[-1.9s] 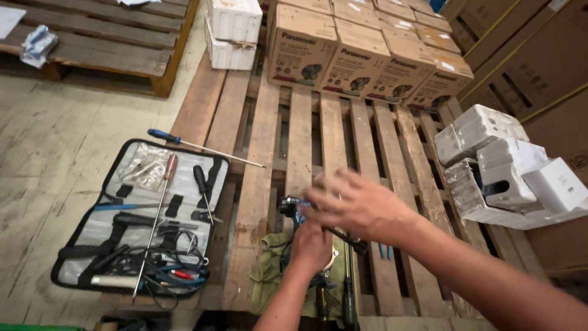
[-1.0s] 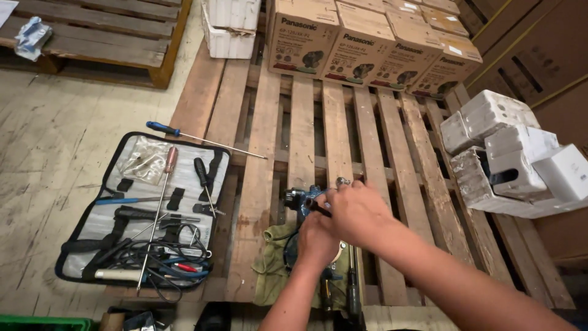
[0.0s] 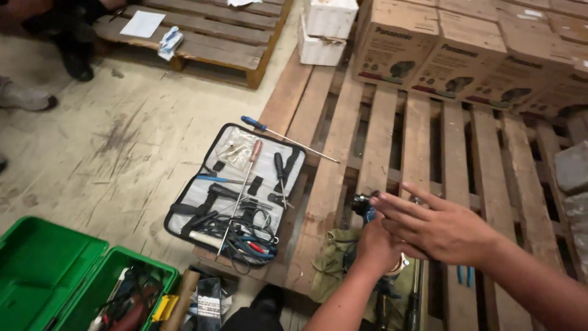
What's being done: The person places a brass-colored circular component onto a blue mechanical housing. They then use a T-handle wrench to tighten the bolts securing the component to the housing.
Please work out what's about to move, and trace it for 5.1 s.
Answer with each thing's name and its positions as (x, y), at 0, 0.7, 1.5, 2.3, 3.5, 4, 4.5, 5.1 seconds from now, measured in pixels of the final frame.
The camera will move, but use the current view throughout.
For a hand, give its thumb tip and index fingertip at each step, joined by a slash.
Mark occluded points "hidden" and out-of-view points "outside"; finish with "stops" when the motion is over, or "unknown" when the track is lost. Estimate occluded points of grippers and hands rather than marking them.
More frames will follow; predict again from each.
black Y-shaped socket wrench: (397, 230) (398, 210) (395, 206) (409, 220) (451, 260) stops
blue pump housing with brass cover: (373, 221) (377, 222) (378, 222) (380, 224) (390, 227) stops
left hand: (419, 241)/(405, 225) (405, 235)/(401, 227) (405, 234)/(408, 224) (417, 246)/(401, 218) (407, 277)/(407, 260) (410, 278)/(407, 262) (392, 248)/(410, 235) (395, 243)/(409, 238)
right hand: (402, 252)/(376, 222) (395, 217)/(418, 226) (401, 221)/(410, 228) (401, 228)/(416, 235) (438, 268)/(439, 263) (430, 260)/(433, 265) (429, 266)/(437, 266) (423, 261)/(437, 271)

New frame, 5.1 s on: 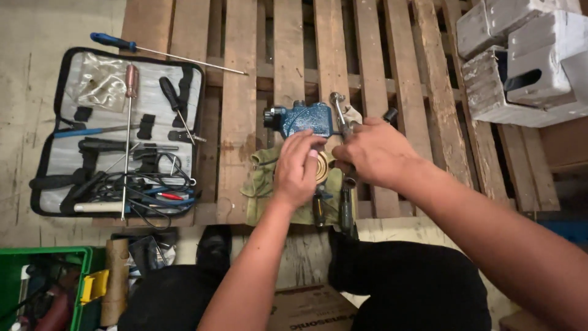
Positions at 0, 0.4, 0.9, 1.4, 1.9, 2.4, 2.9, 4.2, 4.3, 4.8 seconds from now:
black Y-shaped socket wrench: (363, 152) (363, 148) (340, 165) (332, 163) (312, 163) (326, 152) (333, 159) (324, 162) (328, 158) (321, 163)
left hand: (311, 151)/(324, 142) (300, 162)/(317, 145) (325, 198)/(295, 130) (320, 186)/(305, 137) (331, 188)/(307, 139) (327, 179)/(323, 154) (325, 182)/(314, 142) (324, 189)/(300, 141) (327, 191)/(303, 142) (318, 178)/(314, 153)
right hand: (342, 161)/(356, 166) (341, 163)/(345, 160) (312, 177)/(327, 173) (324, 178)/(340, 188) (318, 168)/(323, 155) (324, 169)/(311, 154) (325, 180)/(347, 203) (317, 172)/(326, 171) (317, 159)/(326, 169) (309, 176)/(319, 143)

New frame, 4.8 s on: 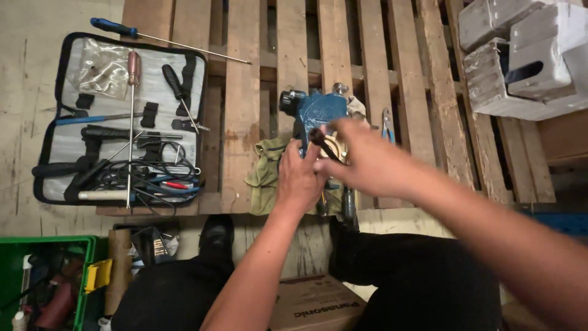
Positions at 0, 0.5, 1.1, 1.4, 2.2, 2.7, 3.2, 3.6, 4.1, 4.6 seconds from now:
black Y-shaped socket wrench: (331, 150) (362, 172) (354, 154) (349, 153) (347, 162) (365, 126) (361, 130) (343, 104) (345, 118) (327, 110)
left hand: (324, 167)/(321, 142) (329, 169)/(317, 139) (335, 179)/(312, 128) (335, 181)/(312, 127) (333, 181)/(311, 129) (347, 171)/(304, 111) (342, 175)/(305, 115) (343, 168)/(300, 118) (332, 154)/(319, 125) (320, 143)/(318, 129)
right hand: (320, 162)/(329, 130) (341, 169)/(320, 161) (332, 159)/(350, 169) (331, 165)/(341, 165) (330, 166)/(336, 159) (334, 132)/(348, 126) (341, 126)/(334, 132) (314, 108)/(332, 118) (331, 126)/(341, 125) (324, 122)/(335, 127)

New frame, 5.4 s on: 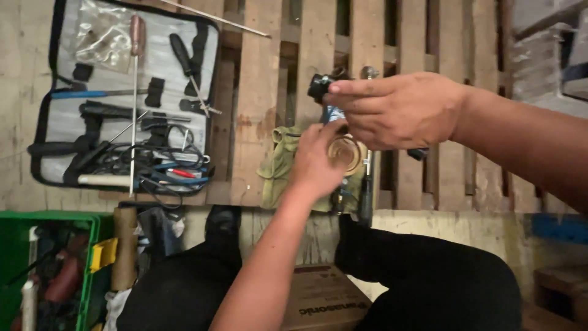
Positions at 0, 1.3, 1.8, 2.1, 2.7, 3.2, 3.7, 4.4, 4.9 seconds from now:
black Y-shaped socket wrench: (386, 129) (380, 116) (375, 104) (387, 124) (410, 134) (401, 130) (404, 130) (402, 127) (395, 98)
blue pump housing with brass cover: (338, 120) (341, 117) (347, 118) (326, 112) (340, 117) (342, 116) (343, 115) (341, 116) (338, 118)
left hand: (345, 149)/(346, 122) (362, 151)/(345, 119) (359, 149)/(345, 96) (351, 138)/(313, 101) (365, 145)/(324, 103) (365, 149)/(323, 104) (365, 154)/(327, 103) (363, 154)/(331, 107) (373, 158)/(341, 113)
right hand: (366, 139)/(346, 127) (356, 129)/(376, 127) (351, 99)/(375, 110) (392, 132)/(386, 130) (404, 143)/(377, 129) (396, 137)/(369, 126) (412, 142)/(363, 133) (371, 122)/(391, 128) (365, 98)/(381, 82)

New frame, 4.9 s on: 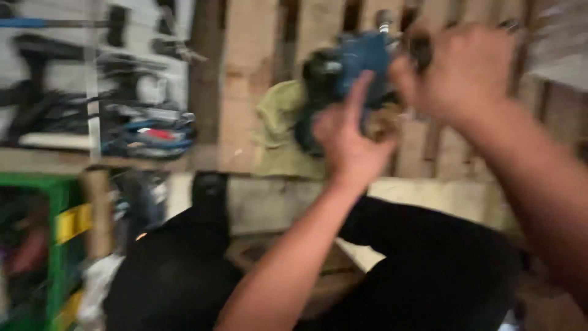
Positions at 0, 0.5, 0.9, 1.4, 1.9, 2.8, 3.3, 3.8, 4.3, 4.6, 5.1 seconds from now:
black Y-shaped socket wrench: (432, 60) (433, 92) (421, 83) (438, 89) (461, 124) (439, 114) (459, 150) (417, 155) (422, 150) (431, 157) (431, 157)
left hand: (395, 131)/(367, 75) (394, 131)/(372, 75) (386, 128)/(369, 86) (385, 132)/(376, 93) (372, 117)/(371, 94) (365, 112)/(366, 97) (360, 112)/(373, 85) (363, 105)/(357, 48) (308, 234)/(298, 235) (247, 186)/(239, 191) (166, 97)/(159, 97)
right hand: (395, 57)/(416, 38) (387, 90)/(420, 105) (387, 96)/(396, 97) (391, 97)/(405, 103) (416, 123)/(437, 117) (426, 97)/(426, 112) (444, 152)/(444, 152) (416, 151)/(420, 144) (418, 143)/(427, 139) (453, 135)/(452, 123) (448, 198)/(440, 184)

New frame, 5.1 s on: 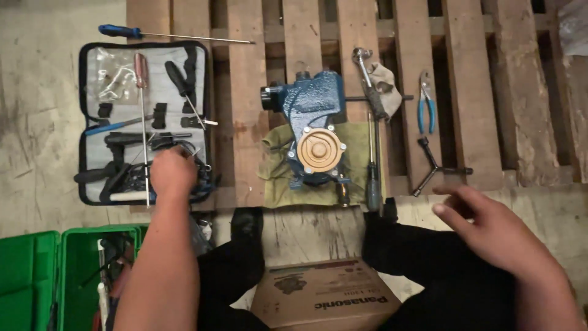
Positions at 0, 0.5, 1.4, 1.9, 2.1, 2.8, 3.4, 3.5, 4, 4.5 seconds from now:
small metal hand tool: hidden hidden (355, 164) (335, 174) (336, 173) (339, 172) (331, 174) stops
left hand: (189, 159)/(185, 160) (325, 178)/(327, 176) (327, 181)/(342, 129) (325, 182)/(340, 131) stops
right hand: (437, 208)/(434, 194) (363, 199)/(358, 163) (356, 160)/(355, 153) (341, 172)/(338, 166) (343, 170)/(341, 164) (346, 170)/(344, 162) (342, 175)/(339, 169) (336, 181)/(333, 174) (342, 172)/(337, 167) (338, 173)/(340, 167)

